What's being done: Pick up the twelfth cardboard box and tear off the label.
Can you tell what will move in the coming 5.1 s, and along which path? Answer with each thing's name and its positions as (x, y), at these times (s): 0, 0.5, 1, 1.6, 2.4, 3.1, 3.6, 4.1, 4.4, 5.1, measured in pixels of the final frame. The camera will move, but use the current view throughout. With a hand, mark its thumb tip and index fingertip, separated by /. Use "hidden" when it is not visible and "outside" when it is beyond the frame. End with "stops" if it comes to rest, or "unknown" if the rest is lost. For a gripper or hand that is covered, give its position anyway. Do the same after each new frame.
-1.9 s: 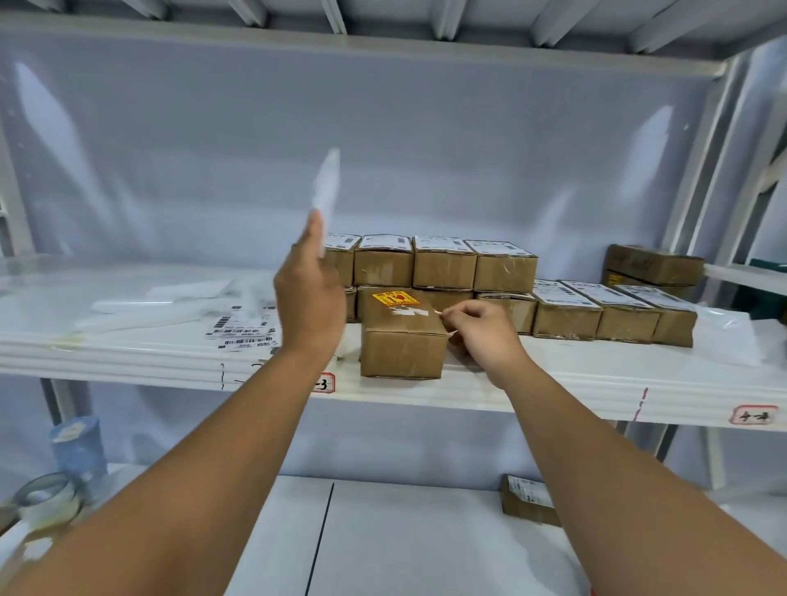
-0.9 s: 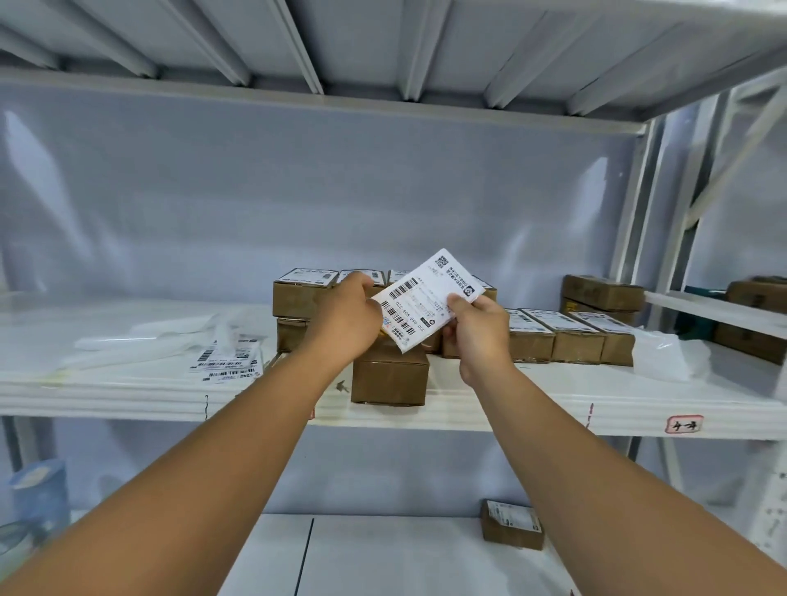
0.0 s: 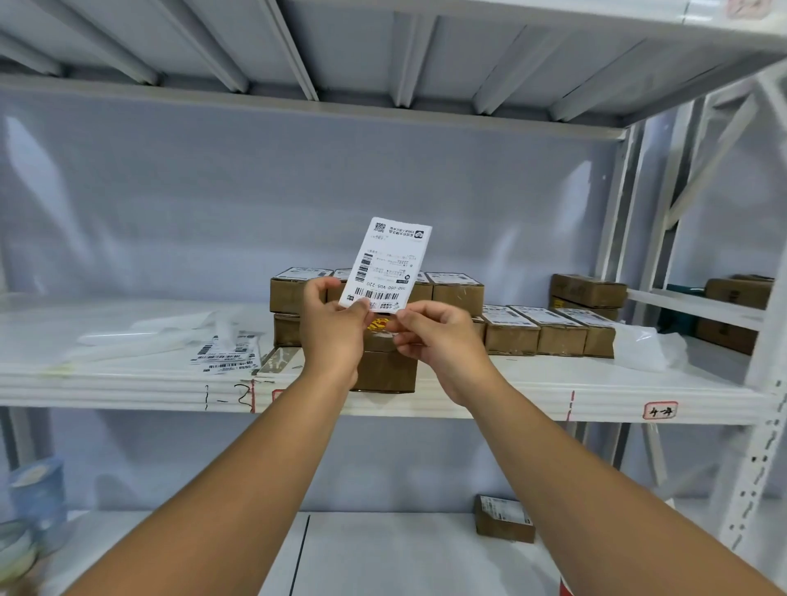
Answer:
white shipping label: (386, 265) (420, 294) (397, 295) (412, 267) (525, 290) (389, 247) (428, 245) (427, 281) (388, 267) (241, 308)
white label backing paper: hidden hidden hidden (387, 298) (349, 246) (361, 247) (369, 276) (356, 281) (271, 294) (168, 297)
left hand: (363, 300)/(343, 284) (391, 299)/(400, 297) (386, 289)/(390, 285) (343, 287)/(359, 286) (291, 264)/(299, 247) (399, 246)/(399, 271) (387, 269)/(381, 266) (356, 283)/(363, 276) (276, 315)/(275, 311) (166, 299)/(162, 314)
right hand: (398, 313)/(392, 315) (401, 306)/(389, 308) (399, 301)/(384, 306) (437, 312)/(428, 318) (536, 314)/(524, 309) (398, 258)/(389, 260) (403, 260)/(403, 283) (436, 289)/(432, 272) (397, 283)/(395, 254) (278, 288)/(253, 263)

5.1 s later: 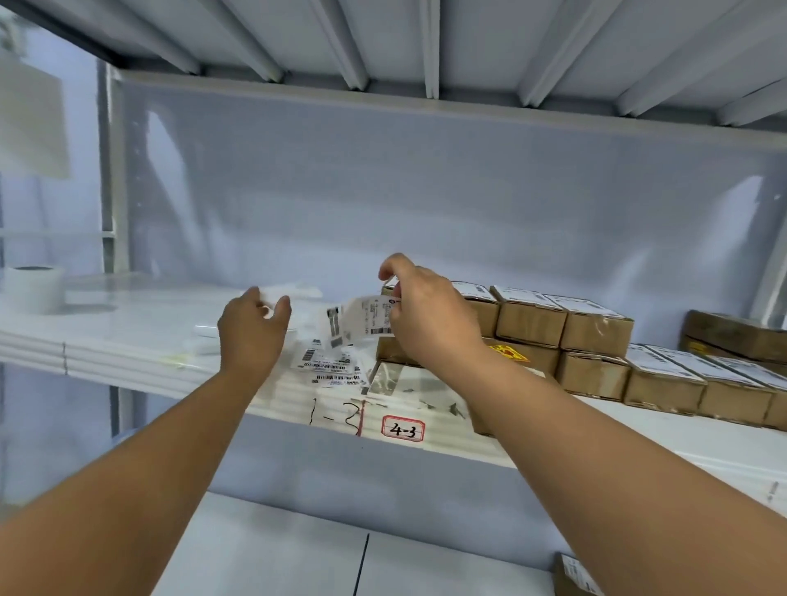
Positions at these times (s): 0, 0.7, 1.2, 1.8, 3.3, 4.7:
cardboard box with yellow sticker: (507, 369) (507, 369) (507, 369) (507, 369) (521, 402) (521, 402)
white shipping label: (364, 320) (395, 324) (482, 295) (547, 313) (517, 352) (519, 354)
left hand: (281, 298)/(275, 313) (389, 279)/(389, 281) (440, 275)/(432, 256) (481, 333)/(482, 304) (537, 398)/(494, 318) (540, 396)/(493, 323)
right hand: (406, 301)/(382, 271) (427, 292)/(398, 288) (529, 275)/(547, 260) (576, 334)/(568, 320) (536, 354)/(533, 355) (548, 353)/(534, 357)

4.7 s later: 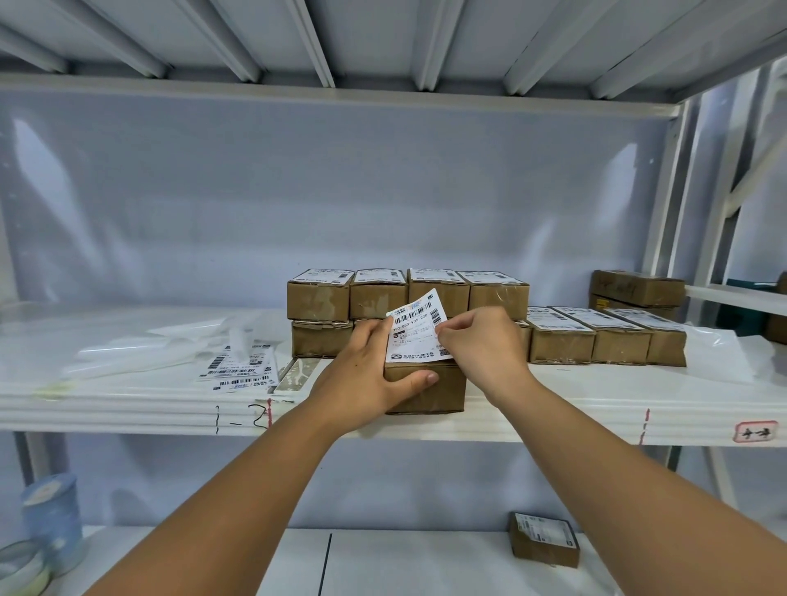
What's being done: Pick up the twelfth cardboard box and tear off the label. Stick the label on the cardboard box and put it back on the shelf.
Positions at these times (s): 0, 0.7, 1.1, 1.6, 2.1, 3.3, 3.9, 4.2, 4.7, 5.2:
cardboard box with yellow sticker: (430, 376) (428, 376) (429, 376) (428, 375) (426, 378) (424, 373) (422, 371) (423, 370) (473, 365) (587, 321)
white shipping label: (418, 329) (417, 328) (416, 335) (415, 332) (414, 337) (421, 344) (420, 343) (422, 346) (479, 344) (600, 303)
left hand: (436, 366)/(394, 303) (435, 365)/(396, 311) (435, 366)/(400, 320) (435, 367)/(390, 305) (433, 367)/(396, 332) (433, 366)/(396, 332) (435, 369)/(398, 334) (441, 375)/(395, 329) (502, 406)/(446, 313) (577, 376)/(559, 307)
right hand: (445, 325)/(433, 330) (448, 327)/(432, 328) (441, 326)/(430, 334) (443, 328)/(424, 327) (432, 333)/(428, 321) (443, 330)/(436, 317) (441, 358)/(426, 354) (453, 351)/(427, 361) (505, 378)/(497, 345) (626, 332)/(624, 317)

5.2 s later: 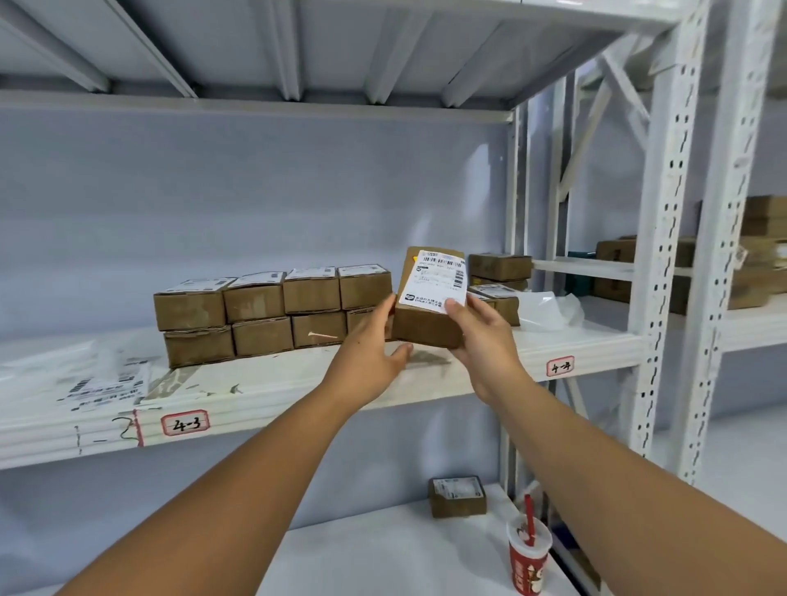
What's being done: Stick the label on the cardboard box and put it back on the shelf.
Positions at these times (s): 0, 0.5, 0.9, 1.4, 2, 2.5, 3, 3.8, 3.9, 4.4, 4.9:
cardboard box with yellow sticker: (430, 297) (436, 277) (424, 277) (418, 284) stops
white shipping label: (434, 281) (437, 262) (423, 260) (415, 269) stops
cardboard box with torn label: (499, 267) (499, 267) (499, 267) (499, 267) (499, 267) (499, 267) (489, 266) (502, 234) (501, 231) (500, 234) (386, 252)
left hand: (413, 342)/(397, 288) (405, 308)/(386, 268) (411, 319)/(411, 271) (407, 321)/(410, 281) (402, 329)/(405, 298) (470, 283)/(481, 275) (481, 297)/(496, 287) (485, 301)/(494, 292) (484, 308)/(492, 301) (487, 276)/(483, 261) (378, 263)/(355, 245)
right hand: (445, 302)/(447, 291) (459, 265)/(465, 264) (449, 253)/(449, 265) (439, 264)/(446, 292) (448, 261)/(448, 289) (502, 273)/(495, 268) (482, 269)/(509, 255) (502, 235)/(530, 225) (503, 234)/(532, 224) (495, 258)/(539, 230) (384, 285)/(414, 249)

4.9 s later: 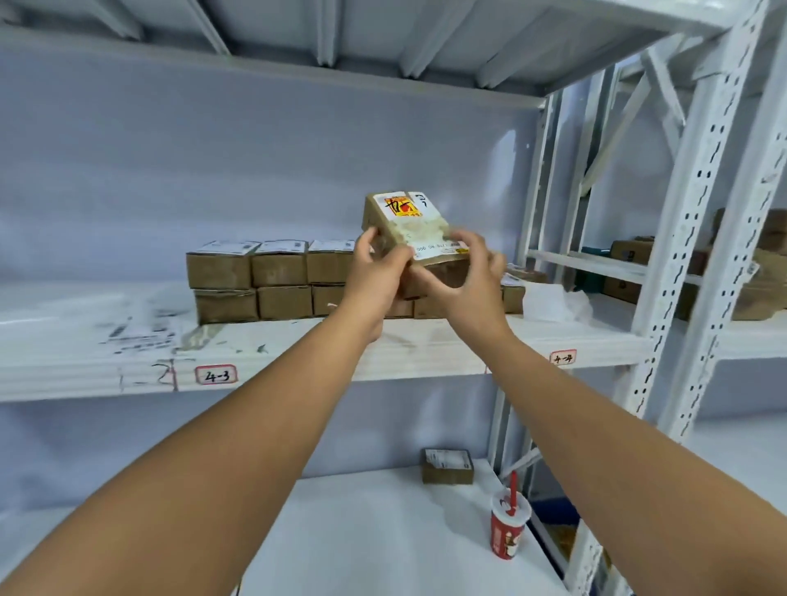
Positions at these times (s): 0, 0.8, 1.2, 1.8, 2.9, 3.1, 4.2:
cardboard box with torn label: (413, 236) (291, 326) (289, 321) (295, 325) stops
white shipping label: hidden hidden hidden (158, 326) (155, 301) (129, 275) (315, 225)
left hand: (405, 246)/(383, 225) (262, 302)/(270, 318) (280, 331)/(263, 313) (179, 337)/(150, 343) (136, 291)/(132, 286) (120, 257)/(125, 258) (247, 238)/(258, 241)
right hand: (410, 268)/(440, 236) (290, 334)/(313, 294) (323, 291)/(320, 323) (347, 326)/(328, 318) (341, 332)/(325, 330) (341, 325)/(327, 324) (331, 251)/(323, 259)

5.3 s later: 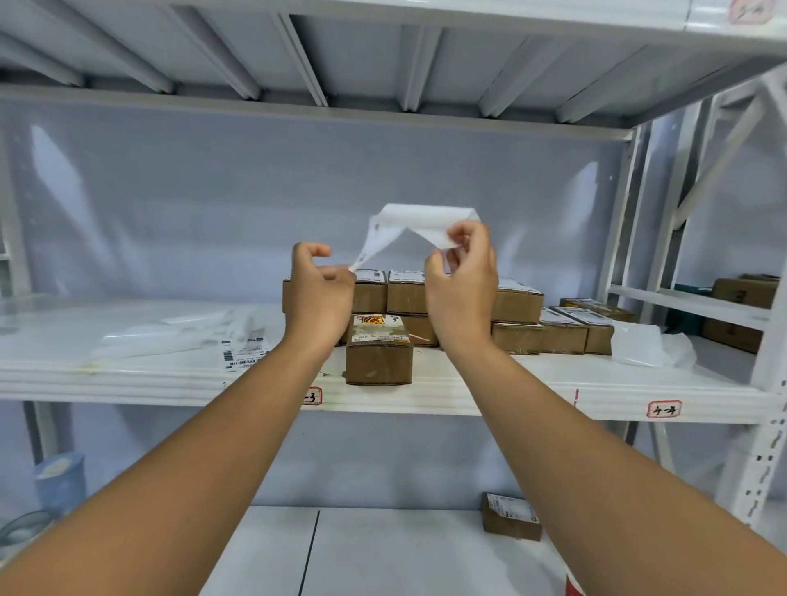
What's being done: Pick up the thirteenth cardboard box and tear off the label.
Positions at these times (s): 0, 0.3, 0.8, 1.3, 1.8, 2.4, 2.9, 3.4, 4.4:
white shipping label: (433, 225) (395, 212) (352, 196) (411, 252) (373, 269) (303, 287) (312, 280) (295, 289) (329, 314)
white label backing paper: (384, 230) (352, 223) (327, 236) (359, 272) (244, 290) (179, 327) (161, 333) hidden hidden
left hand: (345, 264)/(331, 246) (341, 225)/(364, 257) (329, 247)/(335, 242) (357, 276)/(368, 289) (247, 297)/(250, 302) (167, 314)/(168, 319) (169, 326)/(162, 341) (184, 341)/(196, 346) (321, 282)/(324, 283)
right hand: (437, 256)/(444, 233) (391, 267)/(378, 239) (384, 240)/(385, 266) (372, 270)/(383, 270) (381, 270)/(386, 271) (318, 281)/(316, 278) (320, 273)/(316, 261) (320, 277)/(301, 250) (357, 274)/(342, 244)

